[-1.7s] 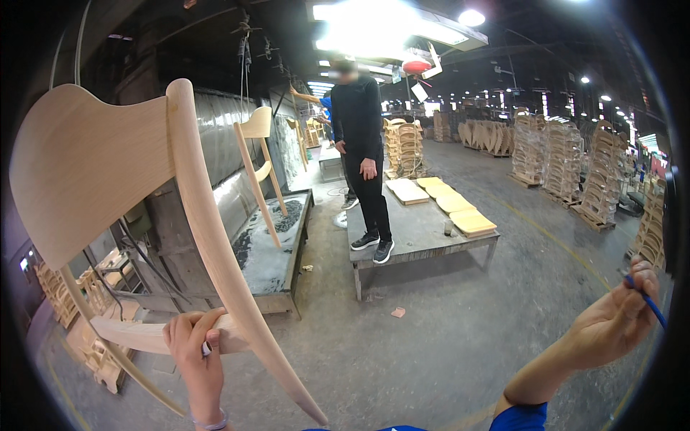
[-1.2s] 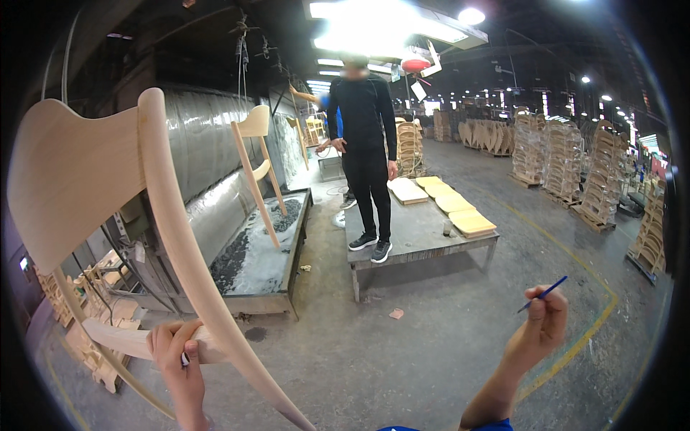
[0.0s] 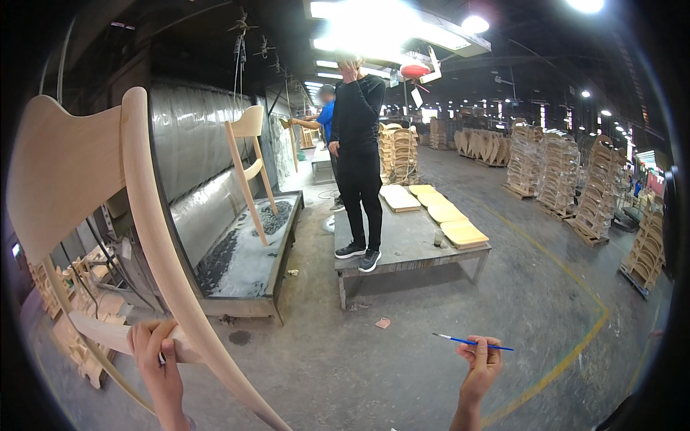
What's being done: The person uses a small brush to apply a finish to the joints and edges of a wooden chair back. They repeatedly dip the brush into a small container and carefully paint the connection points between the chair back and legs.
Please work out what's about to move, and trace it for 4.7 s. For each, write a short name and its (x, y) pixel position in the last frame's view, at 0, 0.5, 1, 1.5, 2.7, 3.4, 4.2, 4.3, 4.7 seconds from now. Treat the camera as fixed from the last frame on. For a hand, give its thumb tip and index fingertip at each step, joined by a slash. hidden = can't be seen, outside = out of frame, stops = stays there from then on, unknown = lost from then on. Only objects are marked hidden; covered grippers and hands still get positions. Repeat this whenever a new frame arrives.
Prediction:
wooden chair back frame: (65, 172) (69, 164) (81, 157) (67, 161) (80, 160) (82, 162) (89, 161) (90, 161) (97, 157)
small blue paintbrush: (474, 343) (458, 338) (323, 312) (131, 141) (149, 113) (148, 115) (156, 115) (158, 115) (175, 108)
small folded sandpaper piece: (162, 358) (163, 353) (163, 334) (152, 352) (166, 346) (166, 344) (169, 338) (170, 337) (175, 330)
left hand: (168, 336)/(169, 328) (175, 331)/(174, 319) (171, 329)/(171, 311) (158, 345)/(155, 330) (172, 339)/(168, 320) (170, 337)/(167, 318) (174, 330)/(172, 312) (174, 329)/(173, 312) (179, 323)/(178, 304)
right hand: (485, 340)/(478, 340) (471, 338)/(460, 338) (344, 329)/(330, 309) (102, 129)/(117, 118) (122, 118)/(135, 110) (123, 119)/(136, 112) (132, 119)/(143, 115) (132, 119)/(144, 115) (147, 112)/(160, 108)

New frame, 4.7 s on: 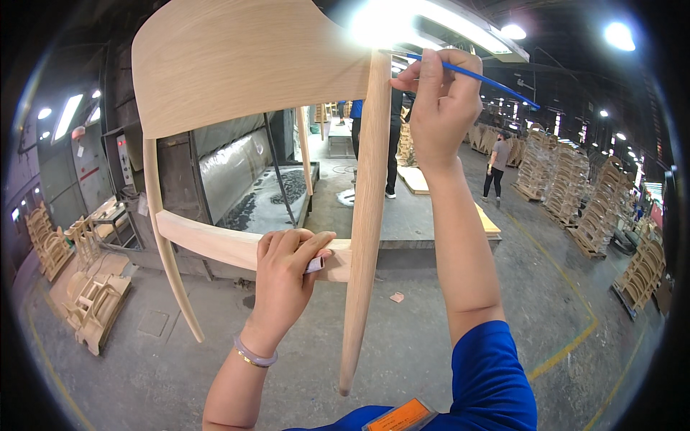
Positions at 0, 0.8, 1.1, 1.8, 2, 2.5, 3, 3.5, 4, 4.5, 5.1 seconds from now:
wooden chair back frame: (244, 62) (249, 75) (132, 228) stops
small blue paintbrush: (464, 72) (470, 91) (384, 287) outside hidden hidden hidden hidden hidden hidden hidden
small folded sandpaper piece: (315, 264) (323, 245) (272, 304) hidden hidden hidden hidden hidden hidden hidden hidden
left hand: (319, 256)/(330, 234) (329, 238)/(336, 217) (276, 299)/(274, 278) unknown
right hand: (422, 54)/(429, 57) (445, 75)/(445, 73) (398, 273)/(385, 256) outside unknown

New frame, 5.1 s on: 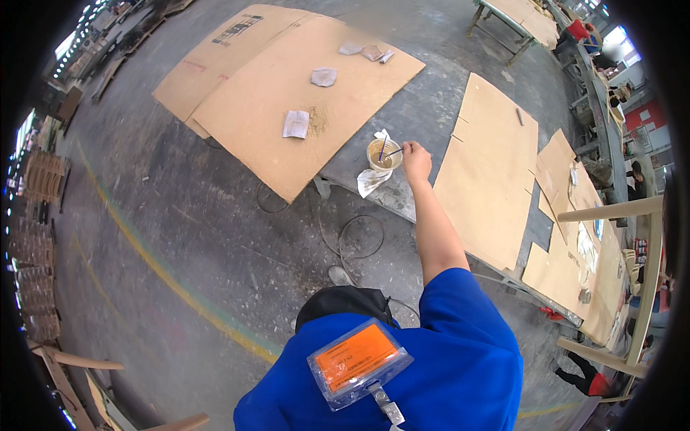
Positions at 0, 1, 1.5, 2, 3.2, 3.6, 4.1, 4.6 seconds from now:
small blue paintbrush: (397, 151) (390, 189) (387, 195) (190, 169) hidden hidden hidden hidden
small folded sandpaper piece: hidden hidden hidden (90, 388) (76, 396) (75, 391) stops
left hand: outside outside outside (80, 373)/(65, 367) unknown
right hand: (405, 143)/(407, 145) (403, 189)/(398, 190) (405, 196)/(398, 194) (216, 160)/(202, 162) unknown

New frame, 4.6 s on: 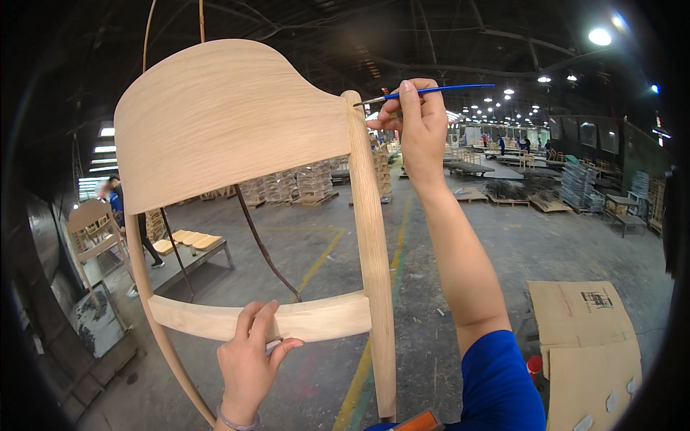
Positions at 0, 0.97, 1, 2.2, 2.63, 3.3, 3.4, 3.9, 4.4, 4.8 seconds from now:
wooden chair back frame: (226, 119) (225, 125) (225, 125) (218, 124) (216, 126) (214, 126) (213, 127) (212, 126) (210, 129) (199, 136)
small blue paintbrush: (424, 91) (411, 94) (410, 95) (400, 92) (398, 93) (391, 94) (391, 95) (389, 94) (386, 98) (377, 131)
right hand: (405, 82)/(395, 90) (391, 86)/(384, 92) (390, 87)/(383, 93) (381, 84)/(373, 92) (380, 86)/(371, 94) (373, 88)/(365, 95) (374, 89)/(365, 96) (373, 87)/(363, 95) (373, 92)/(361, 97) (368, 105)/(359, 98)

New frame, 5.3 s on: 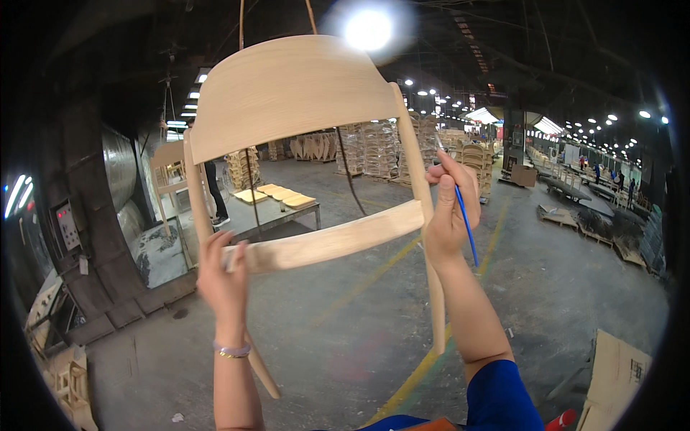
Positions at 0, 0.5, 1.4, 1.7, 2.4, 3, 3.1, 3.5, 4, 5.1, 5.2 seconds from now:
wooden chair back frame: (293, 92) (261, 99) (247, 106) (231, 102) (210, 110) (208, 110) (207, 110) (202, 111) (197, 112) (192, 117) (192, 118)
small blue paintbrush: (460, 205) (432, 195) (177, 120) (171, 131) (163, 138) (162, 139) (162, 140) (159, 140) stops
small folded sandpaper piece: (230, 261) (185, 287) (222, 331) (213, 332) (207, 323) (206, 320) (206, 320) (202, 319) (199, 319) (194, 314) (193, 313)
left hand: (245, 249)/(231, 237) (203, 276)/(201, 270) (241, 318)/(220, 302) (232, 320)/(212, 304) (223, 313)/(205, 300) (221, 310)/(204, 298) (221, 310)/(204, 298) (217, 309)/(200, 298) (213, 310)/(197, 299) (209, 304)/(193, 294) (208, 302)/(192, 293)
right hand: (447, 173)/(438, 152) (428, 177)/(436, 166) (160, 132)/(163, 129) (157, 145)/(160, 139) (151, 151)/(154, 145) (151, 150)/(154, 146) (151, 151)/(154, 146) (149, 150)/(151, 146) stops

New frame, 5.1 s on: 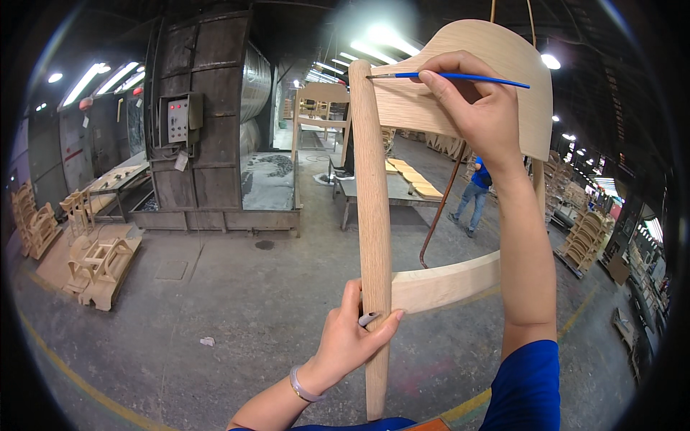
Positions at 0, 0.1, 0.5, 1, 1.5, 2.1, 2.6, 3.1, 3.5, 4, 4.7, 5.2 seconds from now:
wooden chair back frame: (480, 78) (478, 78) (475, 77) (470, 76) (466, 77) (460, 78) (431, 82) (391, 70) (382, 65) (395, 68) (414, 79) (407, 80)
small blue paintbrush: (448, 75) (446, 76) (440, 73) (433, 75) (432, 77) (422, 78) (477, 190) (470, 231) (512, 252) (529, 261) (498, 334) (473, 346)
small folded sandpaper piece: (368, 319) (367, 317) (366, 313) (365, 308) (362, 305) (359, 292) (306, 182) (292, 72) (276, 70) (293, 72) (303, 278) (340, 273)
left hand: (400, 316)/(374, 291) (400, 314)/(373, 289) (399, 309)/(372, 282) (396, 304)/(370, 277) (394, 300)/(367, 274) (387, 289)/(365, 267) (329, 171)/(330, 169) (311, 63)/(306, 81) (295, 61)/(291, 79) (309, 68)/(308, 84) (319, 263)/(300, 258) (354, 266)/(348, 265)
right hand: (425, 76)/(424, 74) (423, 77)/(423, 75) (417, 76)/(417, 72) (410, 79)/(411, 74) (410, 79)/(410, 75) (404, 78)/(403, 76) (459, 184)/(466, 168) (458, 230)/(465, 219) (508, 246)/(514, 238) (527, 252)/(529, 247) (498, 327)/(502, 323) (469, 342)/(477, 335)

